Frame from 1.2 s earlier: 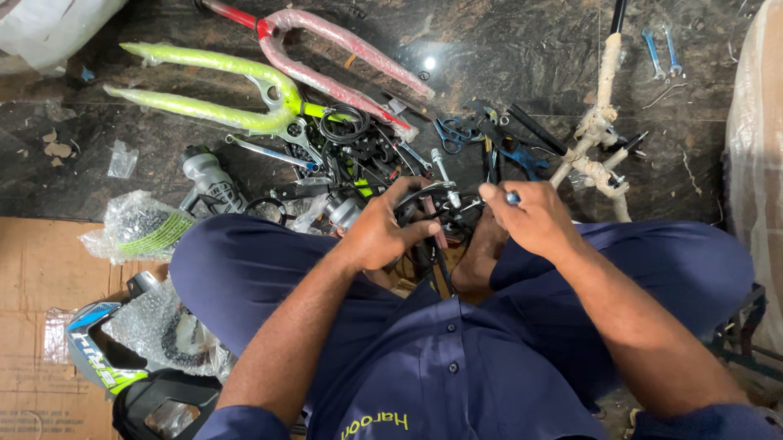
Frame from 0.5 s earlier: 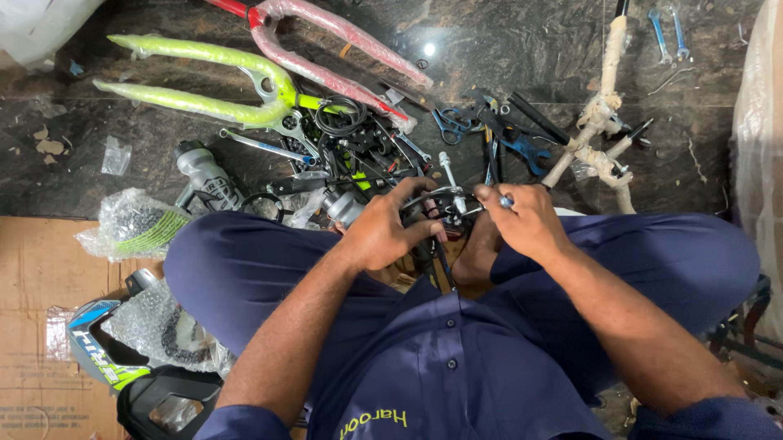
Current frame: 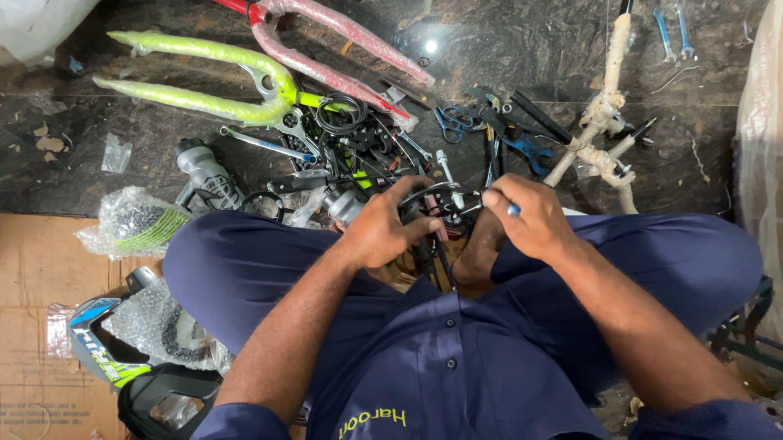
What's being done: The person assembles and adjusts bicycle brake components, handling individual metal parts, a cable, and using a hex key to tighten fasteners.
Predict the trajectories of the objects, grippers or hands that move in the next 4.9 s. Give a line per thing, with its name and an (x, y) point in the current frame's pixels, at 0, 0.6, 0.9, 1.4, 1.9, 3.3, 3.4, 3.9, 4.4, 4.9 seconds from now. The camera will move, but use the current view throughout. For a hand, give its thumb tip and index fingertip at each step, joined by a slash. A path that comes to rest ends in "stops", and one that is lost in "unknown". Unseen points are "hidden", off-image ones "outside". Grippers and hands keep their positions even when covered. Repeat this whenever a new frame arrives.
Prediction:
black brake caliper with silver bolt and cable: (447, 204) (449, 203) (444, 199) (443, 202) (441, 203) (440, 200) (440, 201) (441, 206) (442, 211) (439, 230)
hex key tool with blue end: (497, 207) (492, 204) (523, 189) (495, 202) (496, 207) hidden hidden hidden hidden hidden
long silver wrench: hidden hidden hidden hidden hidden (542, 157) (537, 167) (537, 171) (530, 188) (536, 190)
left hand: (436, 224)/(429, 180) (440, 227)/(433, 184) (434, 217)/(423, 182) (434, 219)/(426, 183) (435, 222)/(438, 206) (436, 219)/(429, 188) (434, 220)/(428, 195) (438, 223)/(443, 207) (433, 240)/(442, 223) (442, 215)/(450, 249)
right hand: (488, 190)/(498, 202) (479, 189)/(492, 198) (499, 178)/(499, 204) (484, 197)/(489, 193) (489, 201)/(491, 193) (475, 202)/(496, 190) (470, 206)/(491, 194) (472, 209)/(494, 201) (468, 219)/(481, 205) (467, 238)/(486, 219)

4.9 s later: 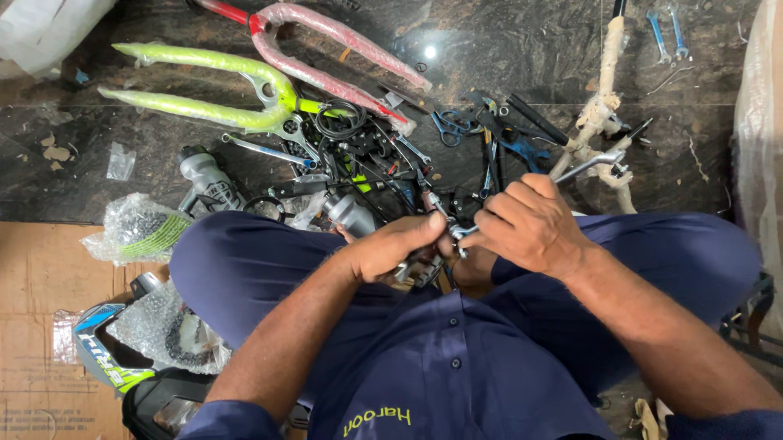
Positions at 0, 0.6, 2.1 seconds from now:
long silver wrench: (536, 192) (530, 179) (476, 220)
left hand: (443, 217)/(452, 251) (439, 224)/(437, 246) (421, 231)/(399, 164)
right hand: (468, 239)/(487, 221) (460, 227)/(508, 207) (474, 231)/(463, 208)

